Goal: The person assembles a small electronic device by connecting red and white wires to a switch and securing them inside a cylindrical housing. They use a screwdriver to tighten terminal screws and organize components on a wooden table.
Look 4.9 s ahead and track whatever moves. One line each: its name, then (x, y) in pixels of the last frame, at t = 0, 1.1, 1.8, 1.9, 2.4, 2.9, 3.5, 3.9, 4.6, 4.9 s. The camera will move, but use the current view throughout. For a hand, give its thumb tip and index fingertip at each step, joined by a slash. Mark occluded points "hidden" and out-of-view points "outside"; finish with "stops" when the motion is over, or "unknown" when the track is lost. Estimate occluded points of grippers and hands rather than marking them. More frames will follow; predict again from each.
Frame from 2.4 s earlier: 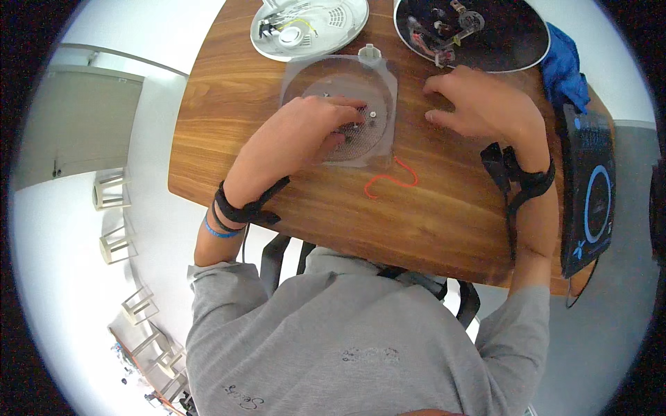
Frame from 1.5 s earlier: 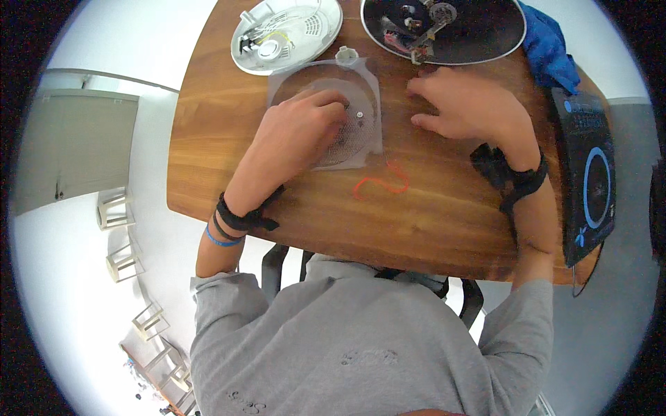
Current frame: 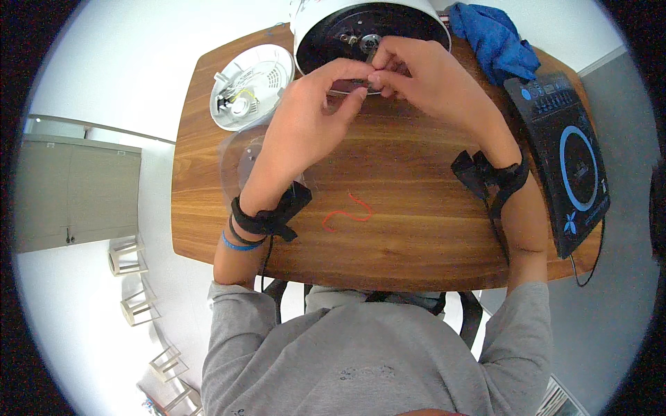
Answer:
left hand: (363, 93)/(364, 75) (338, 143)/(335, 103) (370, 85)/(362, 67) (373, 87)/(366, 68) (379, 92)/(369, 49) (377, 90)/(373, 44) (367, 78)/(370, 47) (367, 75)/(371, 54) (376, 82)/(376, 48) (376, 84)/(373, 44)
right hand: (369, 78)/(378, 73) (389, 89)/(395, 81) (376, 65)/(380, 54) (375, 62)/(380, 50) (390, 50)/(393, 38) (397, 54)/(399, 44) (394, 55)/(392, 44) (393, 61)/(391, 49) (390, 61)/(395, 53) (391, 62)/(398, 57)

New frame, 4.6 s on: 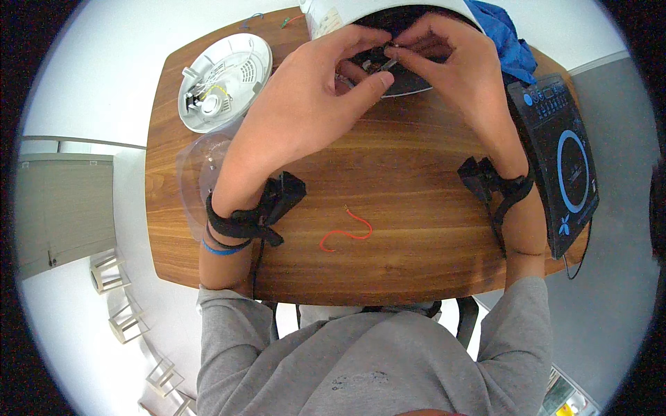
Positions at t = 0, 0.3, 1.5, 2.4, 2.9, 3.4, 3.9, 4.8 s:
left hand: (383, 80)/(382, 38) (384, 82)/(380, 33) (384, 90)/(376, 36) (385, 93)/(380, 38) (396, 98)/(390, 38) (398, 97)/(387, 37) (396, 94)/(384, 37) (392, 91)/(379, 37)

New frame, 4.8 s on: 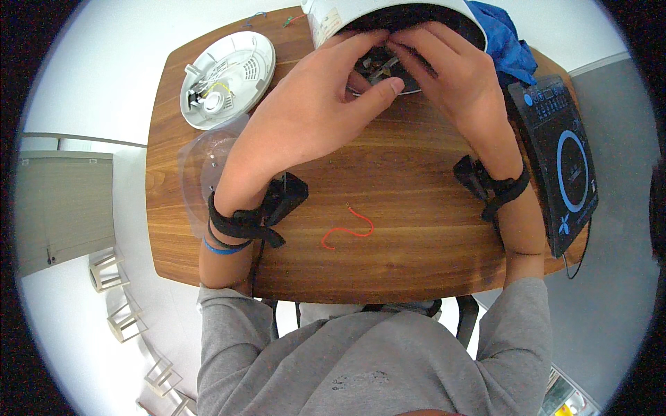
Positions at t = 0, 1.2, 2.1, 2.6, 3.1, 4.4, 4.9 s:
white floral rice cooker housing: (391, 12) (395, 13) (396, 14) (398, 31) (399, 61) (399, 61) (402, 20)
short red wire: (349, 231) (349, 231) (349, 231) (349, 231) (349, 231) (393, 172) (382, 172)
left hand: (396, 90)/(383, 36) (401, 96)/(390, 39) (404, 99)/(391, 40) (407, 85)/(392, 40) (351, 184)/(352, 175) (375, 154)/(373, 136) (361, 128)/(346, 98)
right hand: (397, 52)/(395, 36) (399, 48)/(401, 32) (401, 50)/(404, 37) (413, 58)/(410, 38) (403, 115)/(404, 103) (414, 150)/(406, 138) (407, 133)/(368, 97)

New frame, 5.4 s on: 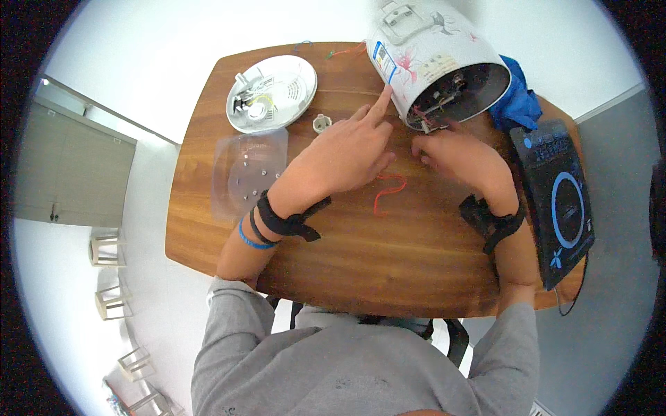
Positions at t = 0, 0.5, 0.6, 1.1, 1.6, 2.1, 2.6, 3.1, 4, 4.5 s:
red wires with small green circuit board: (347, 52) (347, 52) (347, 52) (353, 74) (358, 93) (370, 114) (382, 143) stops
clear plastic screw tray: (249, 173) (249, 173) (249, 173) (249, 173) (252, 174) (248, 176) (248, 176) (228, 187) (214, 174) (214, 174)
left hand: (387, 155)/(382, 126) (376, 108)/(363, 85) (370, 93)/(361, 77) (358, 91)/(356, 89) (366, 132)/(356, 126) (377, 159)/(355, 152) (350, 151)/(336, 135) (272, 157)/(279, 152) (274, 121)/(273, 112) (269, 112)/(275, 96)
right hand: (427, 160)/(423, 153) (428, 157)/(418, 133) (427, 159)/(417, 134) (434, 160)/(420, 139) (435, 159)/(422, 137) (436, 157)/(423, 136) (435, 156)/(420, 133) stops

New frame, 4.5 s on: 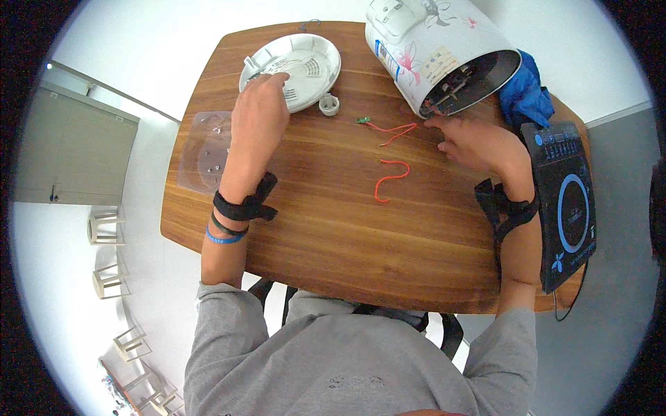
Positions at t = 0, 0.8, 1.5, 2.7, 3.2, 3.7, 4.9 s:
white floral rice cooker housing: (440, 54) (438, 52) (439, 53) (435, 82) stops
round white plastic base cover: (291, 72) (305, 76) (306, 75) (311, 82) stops
metal switch bracket with white wires: hidden hidden hidden (340, 155) (326, 182) (324, 184) (312, 191)
small white round knob: (329, 104) (346, 113) stops
left hand: (275, 91)/(282, 75) (324, 92)/(305, 78) (321, 84)/(307, 88) (351, 129)/(358, 122) (354, 156)/(379, 133) (367, 142)/(376, 127) (368, 150)/(380, 142)
right hand: (444, 146)/(429, 121) (443, 146)/(427, 120) (445, 146)/(427, 122) (440, 154)/(430, 138) (414, 160)/(408, 147) (416, 163)/(414, 149) (405, 156)/(402, 144)

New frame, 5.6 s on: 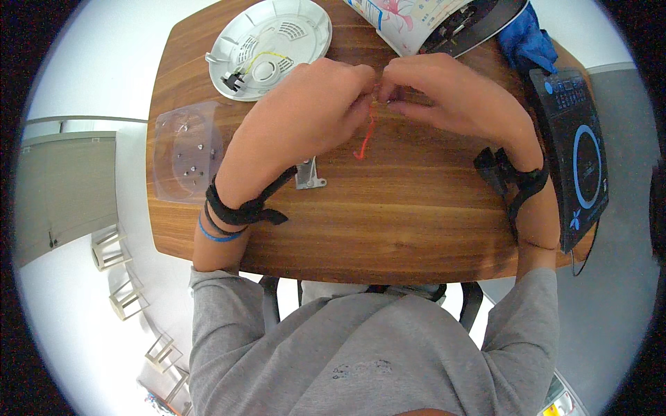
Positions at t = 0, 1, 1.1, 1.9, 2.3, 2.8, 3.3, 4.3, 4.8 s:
short red wire: (369, 131) (365, 131) (366, 131) (368, 125) (367, 125) (377, 134) (389, 128) (393, 129) (397, 134)
right hand: (395, 111)/(389, 96) (386, 106)/(384, 93) (386, 107)/(383, 90) (387, 97)/(382, 72) (384, 99)/(379, 79) (385, 102)/(380, 84) (391, 111)/(386, 91) (396, 106)/(388, 96) (392, 113)/(386, 101)

